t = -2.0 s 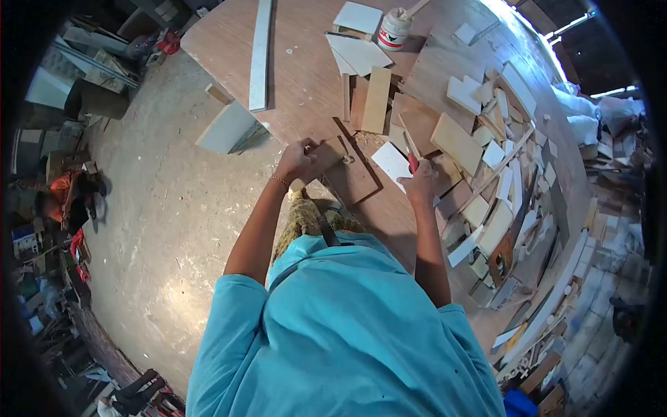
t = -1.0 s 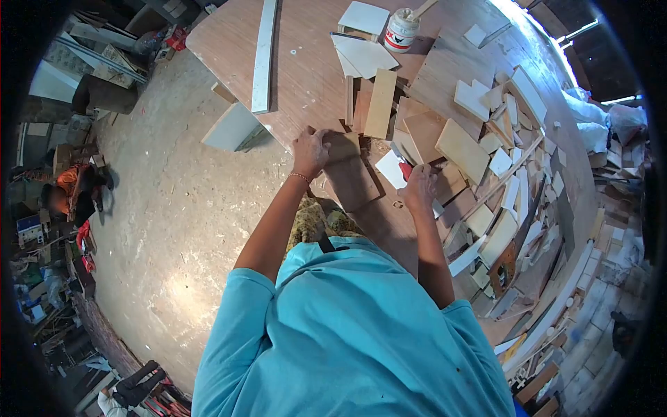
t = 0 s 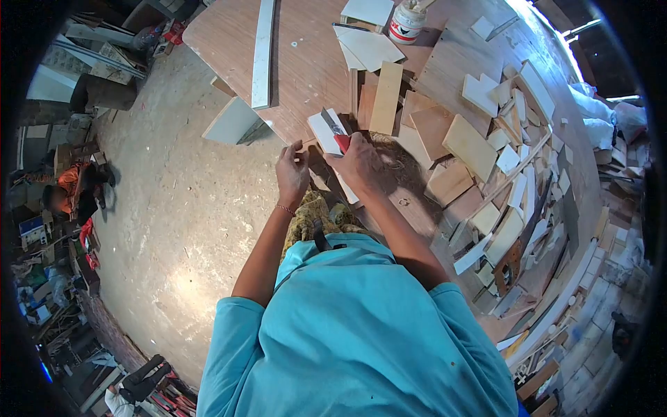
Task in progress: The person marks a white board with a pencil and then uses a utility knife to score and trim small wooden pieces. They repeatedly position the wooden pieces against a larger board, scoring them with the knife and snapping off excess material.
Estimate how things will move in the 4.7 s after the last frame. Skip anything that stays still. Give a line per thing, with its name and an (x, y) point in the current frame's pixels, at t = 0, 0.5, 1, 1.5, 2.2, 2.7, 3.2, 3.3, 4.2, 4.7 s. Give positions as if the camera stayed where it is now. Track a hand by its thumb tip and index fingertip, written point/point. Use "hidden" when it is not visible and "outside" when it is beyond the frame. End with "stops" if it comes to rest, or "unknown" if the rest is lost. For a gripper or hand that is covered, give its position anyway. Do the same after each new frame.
small tan wooden slat: (323, 147) (307, 152) stops
red utility knife: (342, 141) (379, 137) (370, 137) (379, 147) (399, 161) stops
short white offcut strip: (473, 254) (473, 254) (473, 254) (473, 254) (473, 254) (473, 254) (486, 248) (488, 243) (484, 240) (489, 249)
left hand: (306, 154)/(300, 143) (361, 168)/(326, 136) (356, 173)/(328, 140) (362, 170)/(340, 138) (396, 149)/(391, 128) (444, 171)/(450, 154) (461, 237)/(474, 224) (459, 230)/(470, 218) (448, 188)/(455, 171) (473, 252)/(487, 249)
right hand: (329, 154)/(352, 143) (363, 145)/(372, 140) (357, 146)/(367, 138) (374, 153)/(387, 144) (431, 165)/(441, 162) (456, 164)/(461, 161) (470, 248)/(476, 256) (471, 226)/(478, 228) (455, 176)/(461, 173) (478, 255)/(483, 252)

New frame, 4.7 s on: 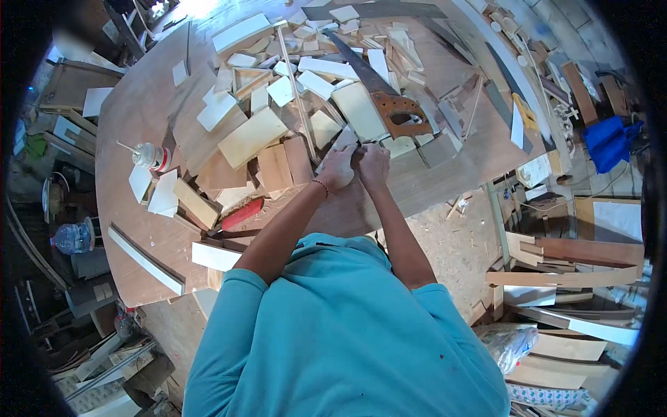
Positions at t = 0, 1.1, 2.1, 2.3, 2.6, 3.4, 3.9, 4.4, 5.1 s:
long pale wooden plank: (195, 203) (194, 202) (172, 198) (169, 196) (171, 204) stops
wide yellowish wooden block: (252, 137) (252, 137) (252, 137) (252, 137) (252, 137) (248, 127) (260, 113) stops
brown plywood offcut: (221, 172) (216, 173) (217, 154) (222, 153) (224, 145) (219, 134) stops
left hand: (349, 164)/(356, 144) (214, 218)/(187, 218) (194, 215)/(190, 209) (165, 223)/(164, 218) (180, 260)/(176, 258) (227, 214)/(214, 204) (199, 261)/(184, 261) (168, 244)/(156, 238) (189, 282)/(183, 279)
right hand: (362, 155)/(362, 147) (217, 191)/(211, 183) (204, 194)/(201, 189) (210, 200)/(207, 200) (223, 186)/(222, 184) (227, 126)/(215, 115) (198, 204)/(194, 191) (156, 218)/(152, 211) (153, 204)/(154, 201)

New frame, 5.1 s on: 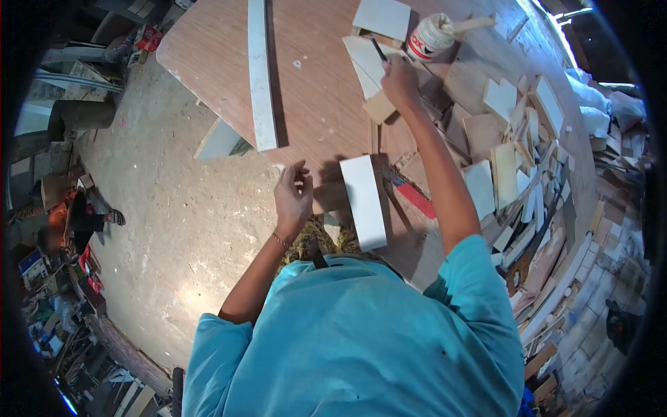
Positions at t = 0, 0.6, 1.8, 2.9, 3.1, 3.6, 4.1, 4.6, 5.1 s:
dark pencil with blue end: (380, 52) (389, 176) (392, 184) (401, 162) (413, 166) (400, 186) (380, 172) (378, 171) (408, 164)
left hand: (310, 177)/(305, 162) (385, 219)/(352, 197) (379, 220)/(351, 196) (388, 214)/(358, 184) (391, 214)/(358, 184) (390, 215)/(359, 184) (388, 216)/(359, 184) (389, 216)/(359, 185) (373, 211)/(357, 183)
right hand: (385, 67)/(387, 64) (386, 185)/(390, 186) (389, 192)/(389, 185) (395, 169)/(391, 166) (407, 173)/(397, 177) (398, 195)/(398, 192) (381, 180)/(381, 174) (380, 181)/(379, 175) (407, 169)/(396, 176)

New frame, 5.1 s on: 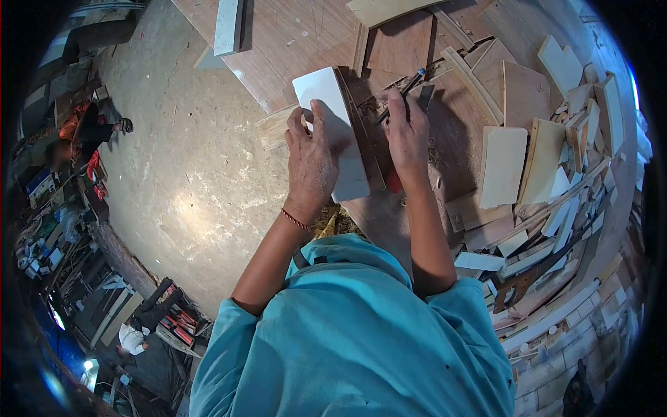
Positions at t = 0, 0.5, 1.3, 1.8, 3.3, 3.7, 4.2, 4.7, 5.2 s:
white rectangular board: (333, 132) (333, 133) (331, 132) (332, 132) (381, 98) (379, 107) (375, 109) (382, 106) (322, 120)
small tan wooden slat: (274, 129) (274, 129) (274, 129) (274, 129) (312, 146) (312, 146) (307, 137) (320, 136) (296, 136)
dark pencil with blue end: (404, 92) (395, 124) (364, 90) (373, 115) (408, 148) (403, 156) (400, 159) (405, 155) (344, 165)
left hand: (340, 145)/(314, 99) (343, 144)/(316, 97) (339, 141)/(326, 99) (338, 144)/(324, 99) (296, 149)/(300, 150) (304, 156)/(304, 154) (318, 147)/(316, 147) (331, 147)/(336, 147) (274, 135)/(250, 130)
right hand: (395, 92)/(381, 102) (369, 119)/(370, 120) (352, 95)/(352, 93) (358, 115)/(361, 114) (374, 148)/(407, 134) (369, 156)/(404, 141) (369, 161)/(402, 144) (372, 154)/(406, 141) (324, 165)/(348, 149)

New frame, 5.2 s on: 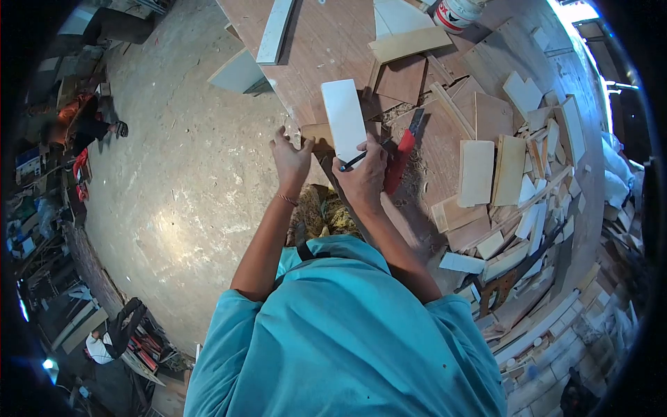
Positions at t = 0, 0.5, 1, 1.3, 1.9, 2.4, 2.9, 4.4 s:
white rectangular board: (345, 122) (332, 117) (336, 127) (337, 126) stops
small tan wooden slat: (318, 137) (303, 142) stops
dark pencil with blue end: (357, 158) (349, 152) (378, 147) (377, 149) (379, 149) (380, 147) (376, 139) (374, 119)
left hand: (299, 133)/(280, 126) (293, 149)/(288, 148) (353, 152)/(330, 120) (356, 165)/(336, 122) (356, 165)/(339, 117) stops
right hand: (340, 160)/(364, 145) (331, 153)/(353, 139) (370, 139)/(377, 136) (368, 144)/(375, 139) (371, 148)/(376, 140) (371, 147)/(377, 139) (377, 138)/(378, 123) (372, 136)/(367, 112)

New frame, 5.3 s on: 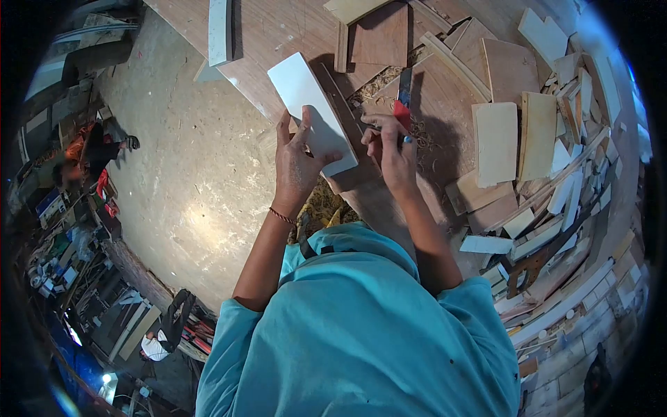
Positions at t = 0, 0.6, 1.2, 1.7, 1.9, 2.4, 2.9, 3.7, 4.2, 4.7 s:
dark pencil with blue end: (390, 133) (357, 115) (354, 113) (353, 114) (352, 113) (397, 136) (359, 129) (350, 106) (348, 102) (392, 112)
right hand: (381, 120)/(366, 125) (351, 122)/(338, 90) (350, 116)/(339, 93) (350, 120)/(340, 94) (350, 119)/(341, 94) (378, 129)/(374, 124) (365, 121)/(356, 101) (349, 127)/(338, 93) (349, 126)/(339, 93) (386, 109)/(374, 109)

